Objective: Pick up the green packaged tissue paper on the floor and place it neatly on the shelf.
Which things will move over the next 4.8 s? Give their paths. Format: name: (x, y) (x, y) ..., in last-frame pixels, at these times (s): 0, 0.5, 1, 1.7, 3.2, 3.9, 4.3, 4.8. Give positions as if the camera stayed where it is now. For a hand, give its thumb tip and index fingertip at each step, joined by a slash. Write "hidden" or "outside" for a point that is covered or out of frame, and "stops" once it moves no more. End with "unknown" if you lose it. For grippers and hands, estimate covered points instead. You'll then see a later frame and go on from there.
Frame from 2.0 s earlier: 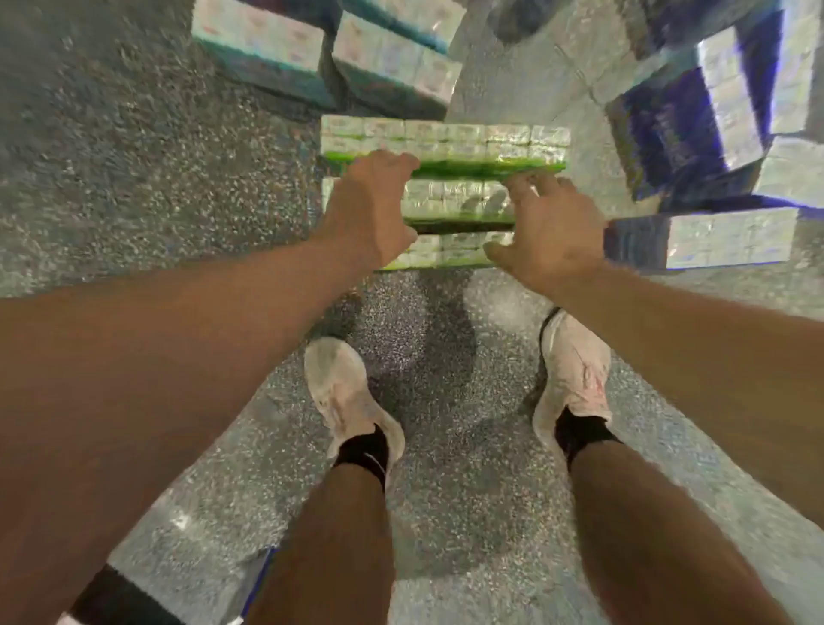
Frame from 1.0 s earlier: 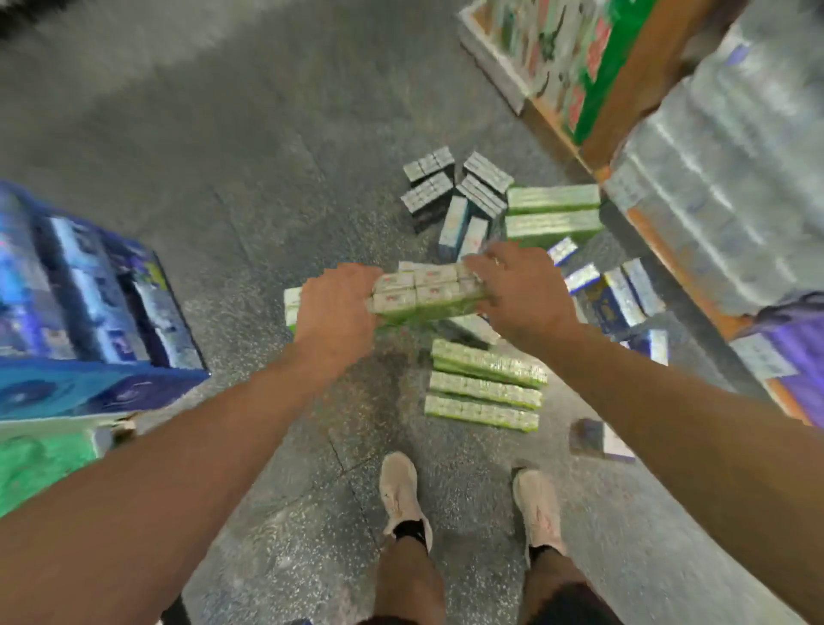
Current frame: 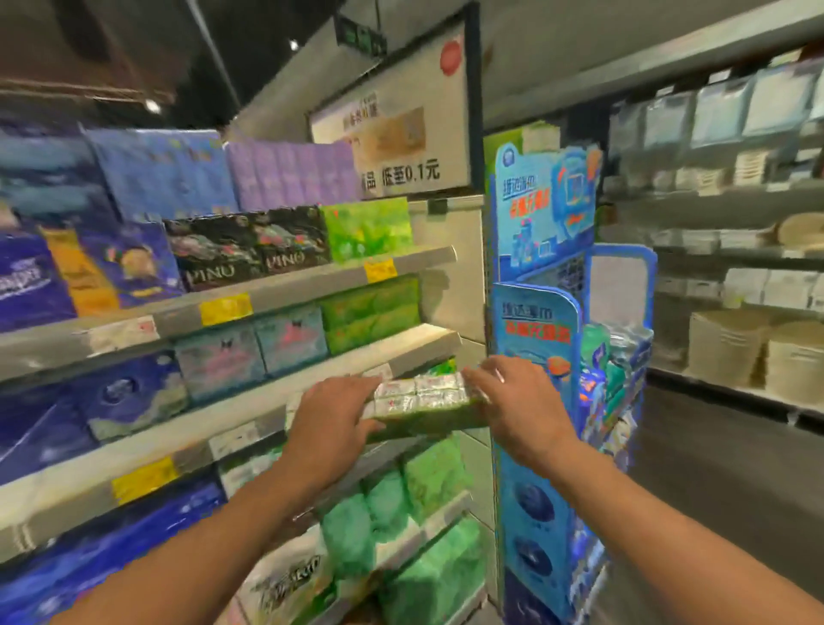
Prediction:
long green tissue pack: (409, 405) (386, 339) (387, 326) (384, 331) hidden hidden hidden hidden
left hand: (385, 432)/(378, 386) (379, 346)/(372, 320) (382, 327)/(374, 315) (372, 327)/(367, 323) outside/(780, 597) unknown
right hand: (485, 409)/(468, 379) (450, 338)/(431, 320) (421, 311)/(410, 304) (410, 320)/(401, 312) outside unknown

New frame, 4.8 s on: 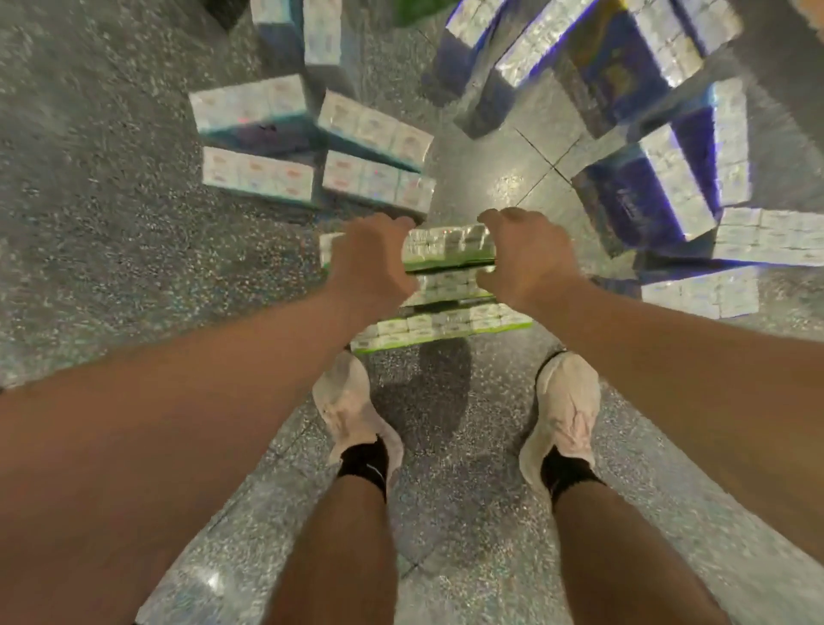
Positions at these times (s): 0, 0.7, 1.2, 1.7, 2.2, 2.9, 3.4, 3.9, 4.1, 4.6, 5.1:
long green tissue pack: (435, 246) (412, 204) hidden hidden hidden hidden hidden hidden hidden hidden hidden
left hand: (414, 284)/(404, 236) (335, 200)/(350, 154) unknown
right hand: (482, 275)/(485, 222) (524, 202)/(499, 155) unknown

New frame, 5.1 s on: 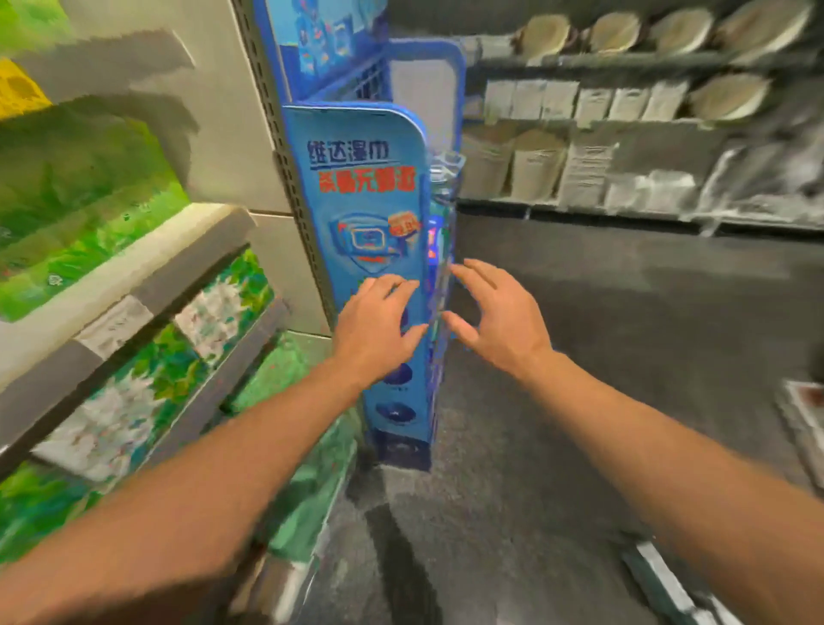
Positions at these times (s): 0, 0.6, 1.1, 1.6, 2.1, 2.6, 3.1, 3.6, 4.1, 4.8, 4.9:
long green tissue pack: outside outside outside outside outside outside outside (482, 321) (189, 229) (114, 208) (118, 216)
left hand: (424, 331)/(413, 290) outside outside outside outside outside outside (408, 373)/(396, 293) (154, 288)/(116, 232) (94, 231)/(61, 203) (92, 233)/(65, 207)
right hand: (448, 318)/(455, 276) outside outside outside outside outside outside (511, 328)/(503, 275) (230, 235)/(211, 196) (145, 207)/(125, 184) (149, 215)/(129, 194)

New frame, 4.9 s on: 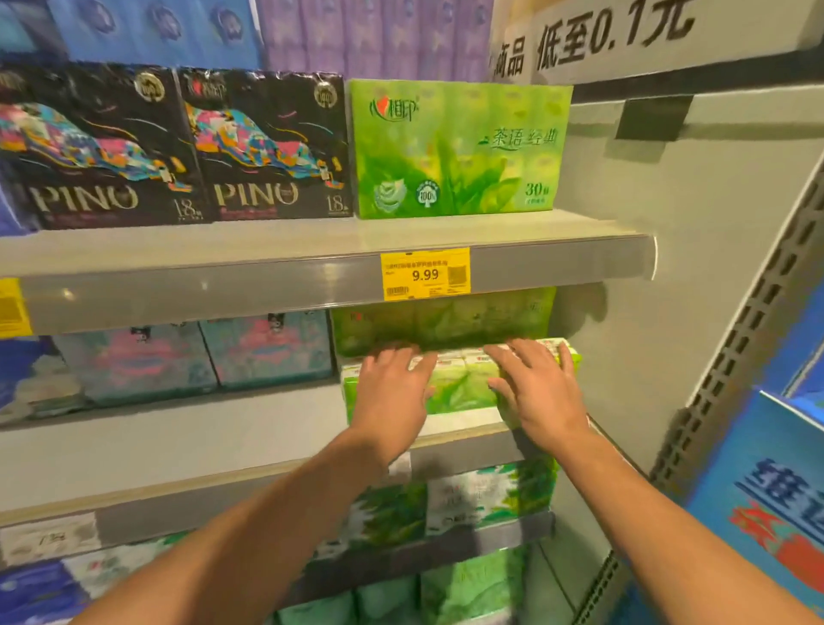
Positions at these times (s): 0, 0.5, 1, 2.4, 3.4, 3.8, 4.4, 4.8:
left hand: (433, 378)/(435, 344) (427, 398)/(423, 360) (516, 471)/(506, 427) unknown
right hand: (490, 380)/(490, 352) (482, 378)/(495, 351) (547, 483)/(574, 432) unknown

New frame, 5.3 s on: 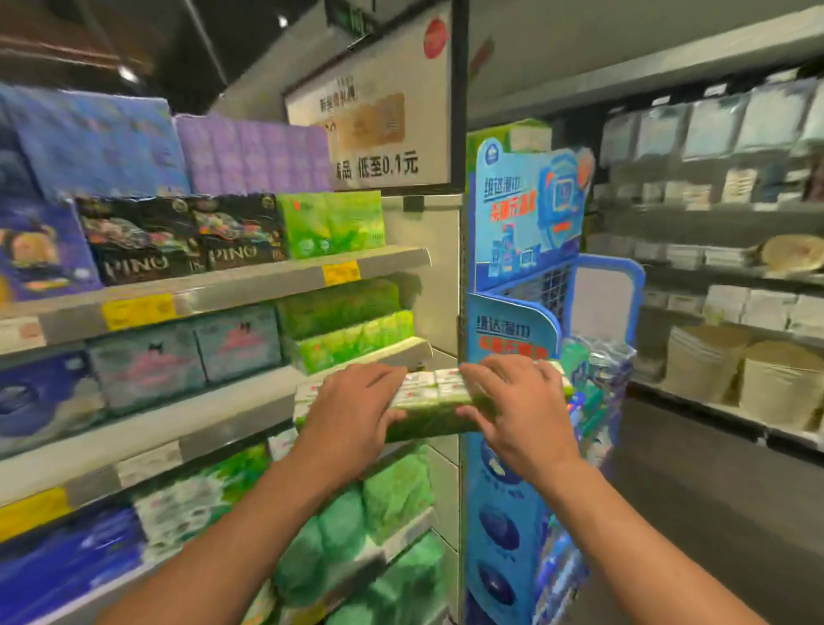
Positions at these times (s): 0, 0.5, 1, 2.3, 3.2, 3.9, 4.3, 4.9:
long green tissue pack: (433, 401) (382, 327) (362, 311) (356, 317) stops
left hand: (401, 414)/(403, 374) (367, 343)/(364, 319) (347, 311)/(346, 309) (444, 388)/(441, 367) unknown
right hand: (457, 409)/(465, 373) (401, 333)/(402, 310) (378, 307)/(385, 304) (459, 373)/(470, 354) unknown

